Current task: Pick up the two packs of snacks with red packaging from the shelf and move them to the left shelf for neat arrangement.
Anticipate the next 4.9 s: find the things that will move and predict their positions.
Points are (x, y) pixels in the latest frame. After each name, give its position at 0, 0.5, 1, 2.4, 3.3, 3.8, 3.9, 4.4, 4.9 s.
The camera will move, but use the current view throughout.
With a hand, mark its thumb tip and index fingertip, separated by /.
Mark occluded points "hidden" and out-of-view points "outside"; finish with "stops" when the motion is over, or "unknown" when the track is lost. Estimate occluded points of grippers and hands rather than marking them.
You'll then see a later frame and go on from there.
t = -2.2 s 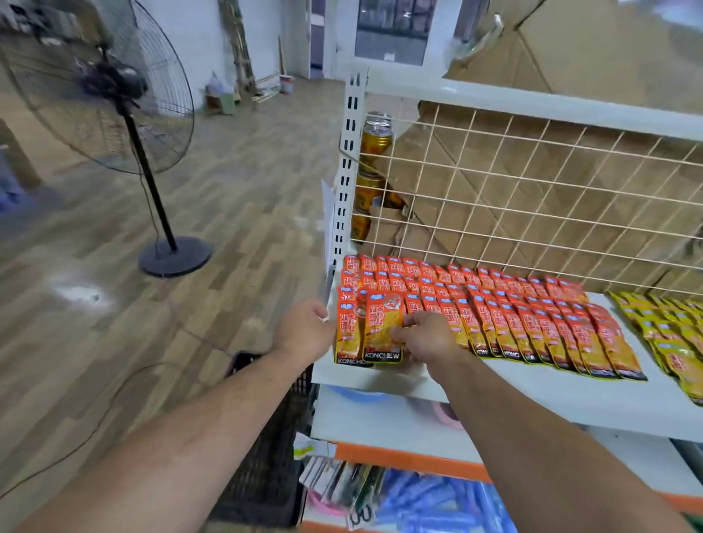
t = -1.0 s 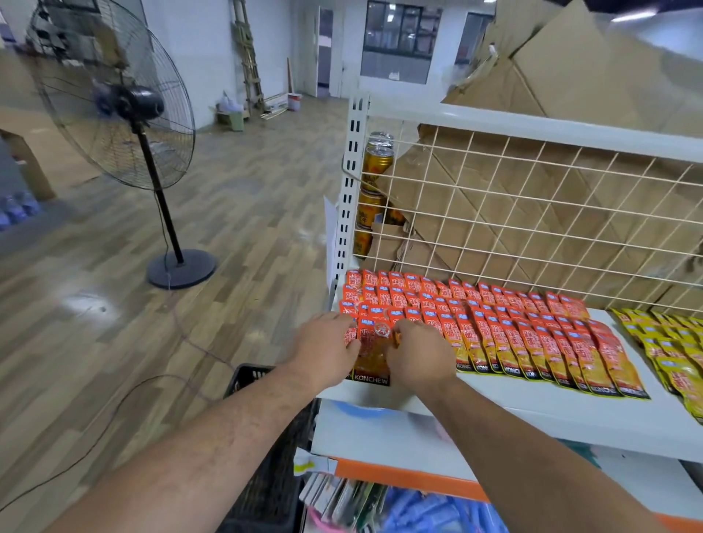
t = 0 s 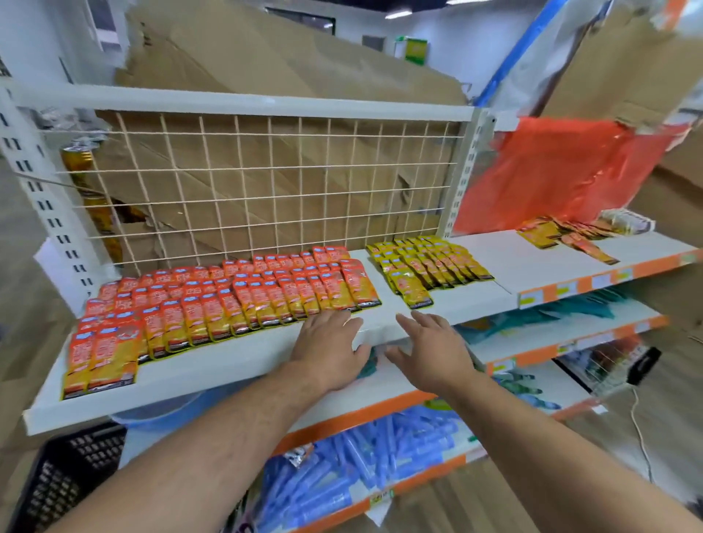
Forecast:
red KONCHEW snack pack: hidden hidden hidden (592, 236) (598, 236) (615, 237) (615, 239) (604, 260) (581, 316)
red KONCHEW snack pack: hidden hidden hidden (599, 251) (595, 241) (620, 237) (616, 239) (598, 256) (564, 307)
left hand: (366, 339)/(360, 315) (490, 327)/(478, 305) (566, 289)/(557, 278) (590, 249)/(582, 251) (603, 249)/(587, 256) (611, 248)/(613, 243) (610, 250)/(613, 246) (596, 273)/(600, 268) (573, 334)/(576, 331)
right hand: (382, 344)/(396, 310) (507, 331)/(514, 308) (579, 294)/(590, 279) (608, 252)/(606, 248) (593, 245)/(589, 244) (616, 242)/(616, 240) (612, 243)/(611, 242) (597, 259)/(599, 260) (564, 307)/(572, 306)

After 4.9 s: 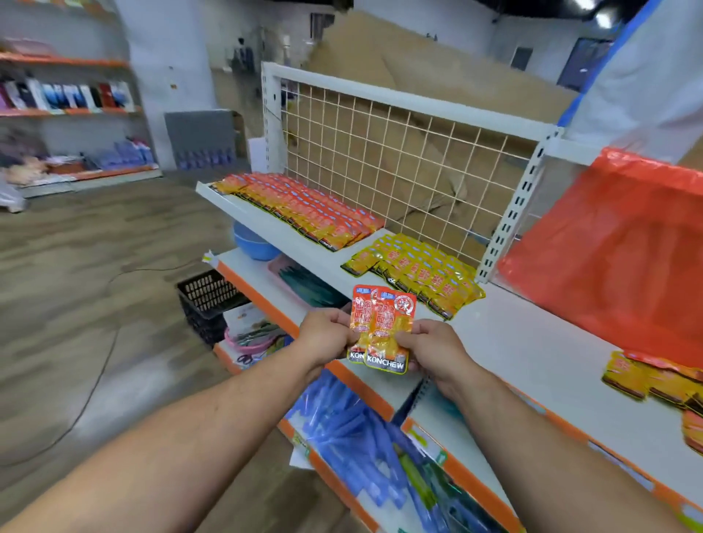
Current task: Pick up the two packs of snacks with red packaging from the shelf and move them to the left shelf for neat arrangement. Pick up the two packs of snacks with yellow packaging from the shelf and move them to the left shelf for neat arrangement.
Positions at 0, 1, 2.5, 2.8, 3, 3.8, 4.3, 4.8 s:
red KONCHEW snack pack: (361, 324) (215, 218) (229, 176) (237, 181) (235, 188) stops
red KONCHEW snack pack: (390, 331) (240, 214) (244, 175) (252, 175) (251, 177) (243, 178) (239, 190) (235, 187)
left hand: (352, 340)/(353, 337) (207, 230)/(207, 223) (222, 178)/(220, 173) (229, 183)/(228, 177) (228, 187)/(227, 181) (227, 180)/(227, 178) (223, 168)/(229, 164) (224, 167)/(229, 163)
right hand: (394, 336)/(399, 340) (244, 217)/(249, 216) (250, 182)/(253, 177) (257, 181)/(260, 177) (256, 183)/(258, 180) (246, 184)/(247, 184) (243, 194)/(243, 199) (244, 192)/(245, 193)

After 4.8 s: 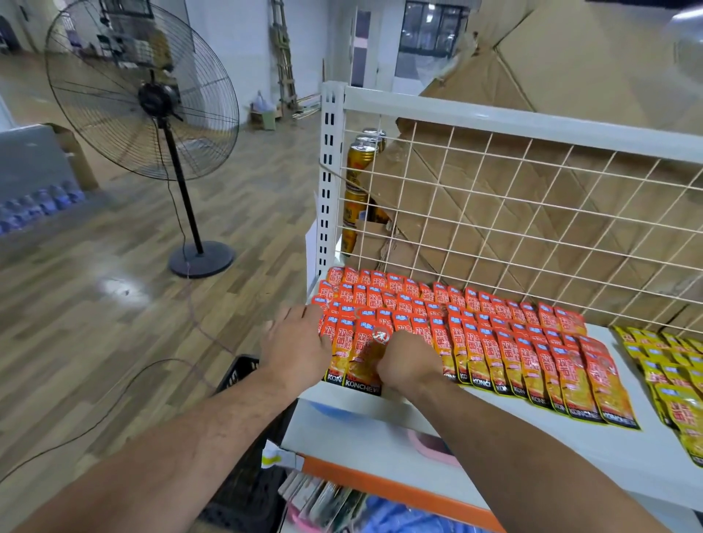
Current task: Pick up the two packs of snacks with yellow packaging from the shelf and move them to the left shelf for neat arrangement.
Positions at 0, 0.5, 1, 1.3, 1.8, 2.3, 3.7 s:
left hand: (328, 326)/(321, 308) (367, 352)/(365, 318) (507, 416)/(503, 371) (651, 481)/(628, 426) outside outside outside
right hand: (387, 359)/(390, 360) (389, 369)/(397, 344) (525, 433)/(545, 393) (669, 500)/(683, 453) outside outside outside

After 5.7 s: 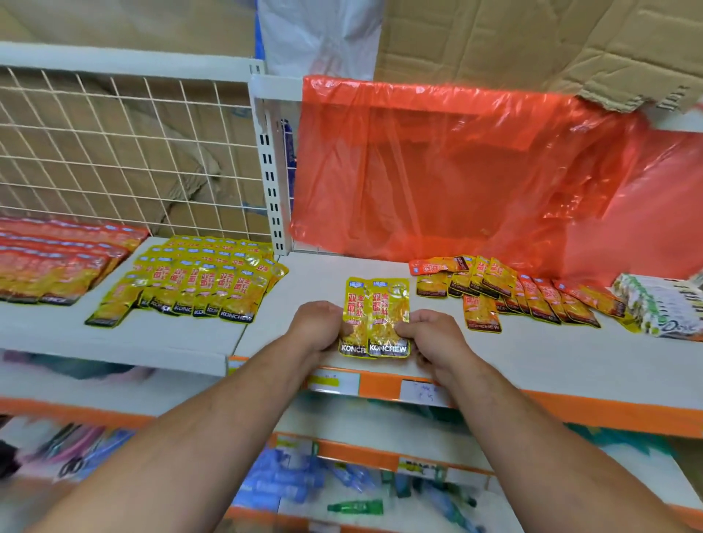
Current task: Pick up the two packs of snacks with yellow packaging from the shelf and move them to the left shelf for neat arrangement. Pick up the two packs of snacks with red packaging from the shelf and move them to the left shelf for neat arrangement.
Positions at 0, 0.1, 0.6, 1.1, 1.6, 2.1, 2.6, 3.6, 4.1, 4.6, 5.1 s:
yellow KONCHEW snack pack: (356, 318) (345, 320) (260, 309) (158, 303) (137, 309) (132, 310) (129, 306) stops
yellow KONCHEW snack pack: (389, 318) (379, 320) (291, 307) (182, 298) (158, 305) (153, 302) (146, 301) (149, 309) stops
left hand: (346, 326)/(345, 319) (337, 334)/(332, 327) (240, 317)/(231, 314) (129, 305)/(128, 305) (106, 312)/(101, 313) (99, 314)/(91, 310) (109, 300)/(98, 295) (110, 292)/(113, 283) (200, 317)/(214, 286) (310, 361)/(320, 326) (475, 402)/(475, 361)
right hand: (393, 326)/(408, 329) (386, 328)/(404, 330) (297, 317)/(306, 316) (189, 309)/(196, 305) (164, 314)/(170, 310) (159, 309)/(164, 307) (153, 310)/(158, 306) (150, 313)/(165, 311) (202, 332)/(241, 309) (324, 376)/(358, 342) (502, 422)/(527, 381)

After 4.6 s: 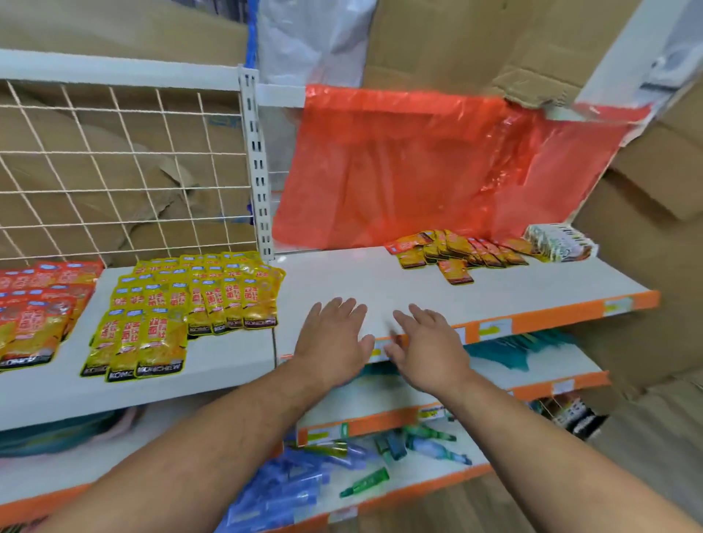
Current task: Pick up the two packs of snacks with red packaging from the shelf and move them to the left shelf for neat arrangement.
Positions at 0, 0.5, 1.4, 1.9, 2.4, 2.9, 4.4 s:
red KONCHEW snack pack: (508, 254) (508, 254) (508, 254) (508, 254) (508, 265) (505, 272) (433, 300)
red KONCHEW snack pack: (516, 245) (516, 245) (516, 245) (516, 245) (506, 266) (519, 275) (449, 289)
left hand: (368, 333)/(359, 305) (496, 325)/(483, 300) (532, 278)/(523, 251) (528, 281)/(515, 256) (532, 276)/(529, 273) (524, 271)/(509, 271) (454, 308)/(453, 308)
right hand: (383, 342)/(394, 310) (517, 332)/(520, 303) (539, 272)/(542, 255) (530, 272)/(521, 240) (534, 268)/(528, 264) (533, 272)/(540, 268) (470, 294)/(477, 293)

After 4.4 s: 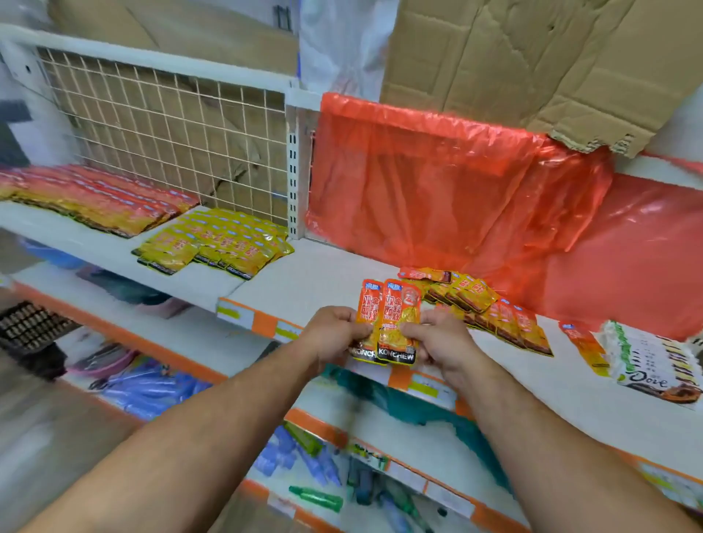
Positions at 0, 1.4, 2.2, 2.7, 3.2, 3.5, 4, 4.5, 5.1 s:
red KONCHEW snack pack: (368, 320) (85, 240) outside outside outside outside outside outside outside
red KONCHEW snack pack: (399, 322) (135, 242) (28, 204) (33, 184) (62, 185) (61, 193) (54, 201) (56, 212) (54, 211)
left hand: (367, 332)/(364, 330) (90, 254)/(81, 253) outside outside (0, 186)/outside outside outside outside outside
right hand: (397, 329)/(404, 331) (133, 241)/(142, 233) (9, 200)/(18, 190) (18, 179)/(25, 170) (38, 176)/(41, 170) (30, 181)/(29, 176) (18, 190)/(15, 185) (22, 196)/(17, 202) (16, 191)/(31, 192)

